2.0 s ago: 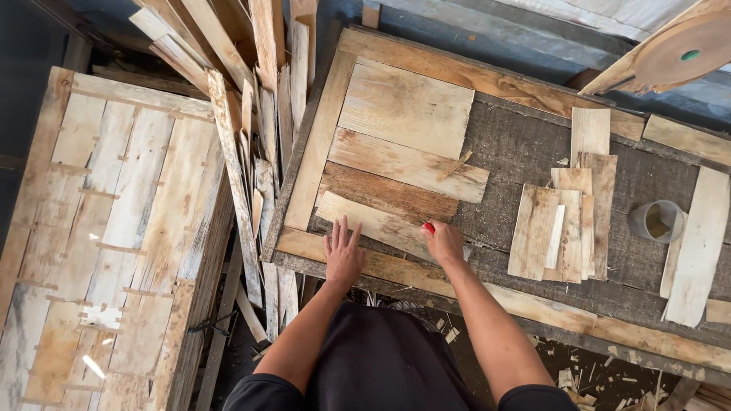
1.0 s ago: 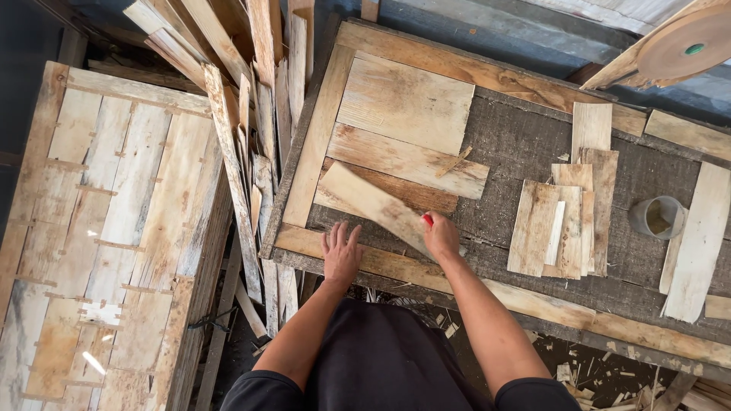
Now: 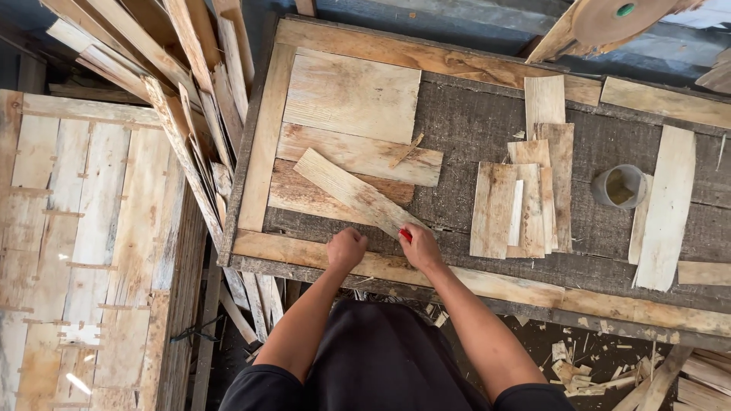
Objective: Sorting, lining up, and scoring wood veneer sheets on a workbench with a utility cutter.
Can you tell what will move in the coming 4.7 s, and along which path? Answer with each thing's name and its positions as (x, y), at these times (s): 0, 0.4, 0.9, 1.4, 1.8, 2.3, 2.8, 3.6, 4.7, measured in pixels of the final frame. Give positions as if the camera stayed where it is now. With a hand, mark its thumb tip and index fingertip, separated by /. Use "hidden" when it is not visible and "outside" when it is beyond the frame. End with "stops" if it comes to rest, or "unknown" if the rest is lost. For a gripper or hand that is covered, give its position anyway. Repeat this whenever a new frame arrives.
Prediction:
red utility cutter: (405, 234) (411, 238) (407, 229) (396, 252) (398, 254) (390, 221) (388, 215) (371, 233) (372, 231)
pale veneer strip with a grey end: (360, 198) (362, 199) (361, 196) (369, 200) (369, 200) (374, 201) (375, 199) (356, 227) (355, 228)
left hand: (365, 238)/(359, 240) (382, 264)/(376, 265) (359, 252)/(357, 253) (360, 235)/(354, 234) (364, 263)/(363, 263) (327, 260)/(327, 250) (323, 256)/(327, 247) (320, 255)/(322, 227) (323, 255)/(321, 229)
right hand: (400, 233)/(402, 230) (404, 238)/(404, 237) (401, 230)/(405, 220) (389, 254)/(394, 249) (391, 252)/(394, 248) (376, 227)/(394, 206) (379, 226)/(398, 194) (365, 248)/(372, 212) (368, 239)/(370, 211)

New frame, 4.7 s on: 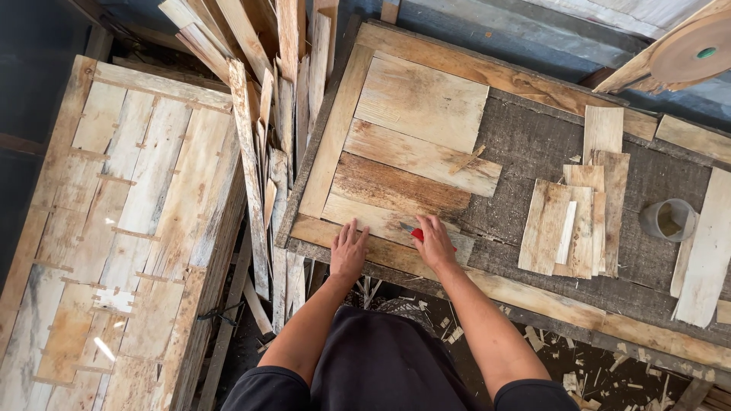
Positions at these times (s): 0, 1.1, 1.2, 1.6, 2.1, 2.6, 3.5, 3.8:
red utility cutter: (418, 234) (417, 233) (414, 235) (413, 237) (423, 223) (425, 220) (425, 221) (409, 230)
right hand: (413, 241)/(419, 215) (417, 238)/(417, 216) (419, 240)/(418, 216) (415, 246)/(415, 218) (423, 226)/(423, 216) (428, 227)/(427, 219) (423, 226)/(427, 219) (407, 231)/(415, 219)

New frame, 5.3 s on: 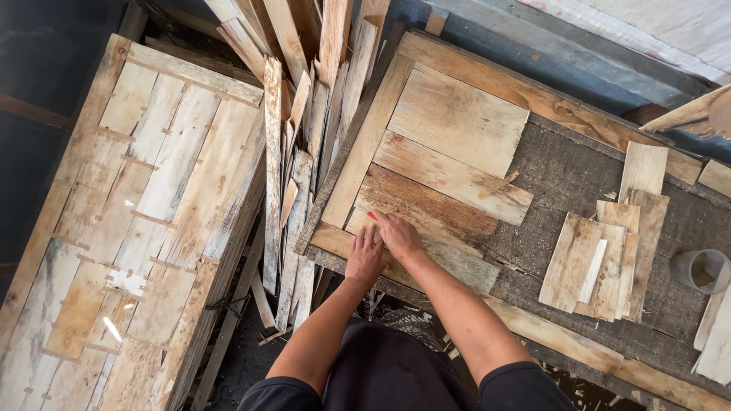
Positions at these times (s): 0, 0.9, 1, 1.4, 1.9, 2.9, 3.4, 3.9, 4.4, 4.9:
red utility cutter: (372, 215) (370, 213) (370, 215) (368, 214) (370, 213) (374, 215) (376, 217) (381, 219) (386, 222) (394, 223)
right hand: (384, 228)/(375, 209) (381, 226)/(373, 207) (381, 226)/(373, 207) (381, 224)/(372, 207) (381, 225)/(372, 208) (386, 226)/(376, 208) (388, 227)/(379, 210) (393, 231)/(385, 213) (398, 233)/(390, 215) (408, 237)/(397, 216)

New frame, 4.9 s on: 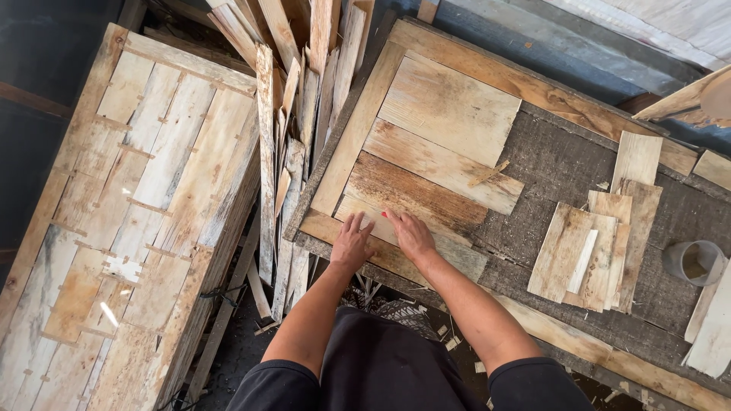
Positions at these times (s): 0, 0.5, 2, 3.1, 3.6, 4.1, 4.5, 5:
red utility cutter: (385, 215) (394, 219) (401, 226) (399, 235) (402, 233) (404, 233) (407, 234) (412, 237)
left hand: (373, 254)/(373, 221) (373, 255)/(372, 220) (379, 258)/(389, 232) (380, 251)/(385, 237) (380, 249)/(383, 229) stops
right hand: (398, 229)/(388, 208) (406, 230)/(397, 213) (422, 239)/(406, 221) (406, 239)/(402, 238) (409, 241)/(403, 233) (413, 240)/(406, 229) (417, 241)/(409, 230) (421, 243)/(413, 233)

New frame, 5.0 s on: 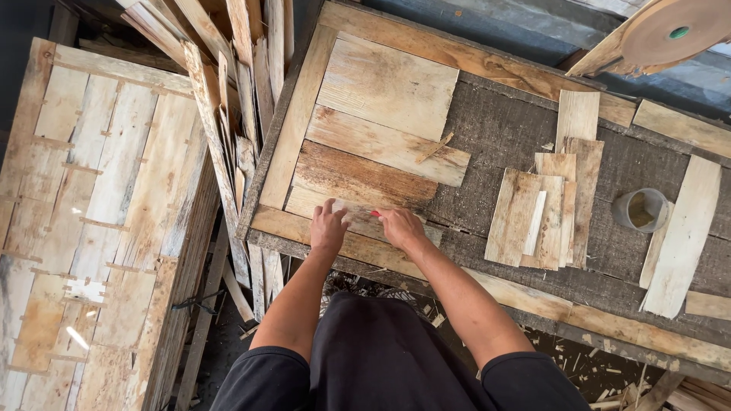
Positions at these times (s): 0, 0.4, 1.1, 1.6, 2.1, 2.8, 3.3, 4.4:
red utility cutter: (375, 213) (381, 216) (389, 218) (395, 219) (403, 222) (406, 225) (408, 225) (420, 228)
left hand: (348, 226)/(347, 211) (347, 225)/(346, 210) (346, 225)/(346, 210) (345, 225)/(344, 208) (344, 224)/(344, 209) (373, 235)/(375, 218) stops
right hand: (384, 219)/(376, 210) (390, 221)/(382, 211) (399, 222)/(391, 214) (404, 225)/(396, 217) (411, 228)/(404, 219) (415, 229)/(405, 220) (416, 230)/(408, 220) (427, 234)/(421, 224)

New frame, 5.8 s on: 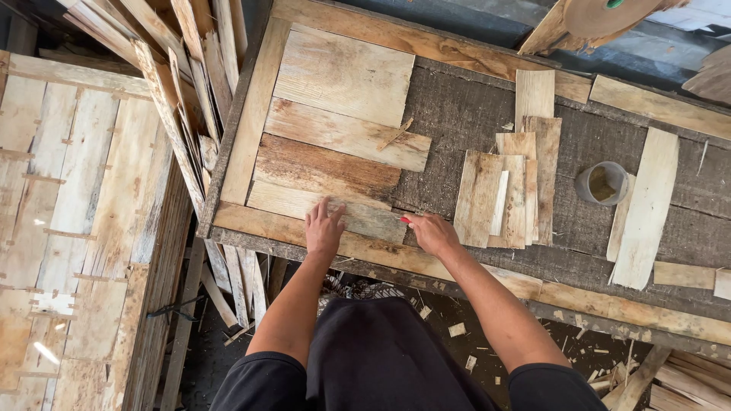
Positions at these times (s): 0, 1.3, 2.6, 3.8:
red utility cutter: (405, 220) (426, 221) (338, 208) (279, 189)
left hand: (345, 226)/(344, 205) (346, 225)/(345, 205) (309, 217)/(304, 201) (296, 223)/(295, 205)
right hand: (412, 225)/(405, 216) (433, 226)/(426, 219) (344, 212)/(339, 201) (287, 195)/(282, 183)

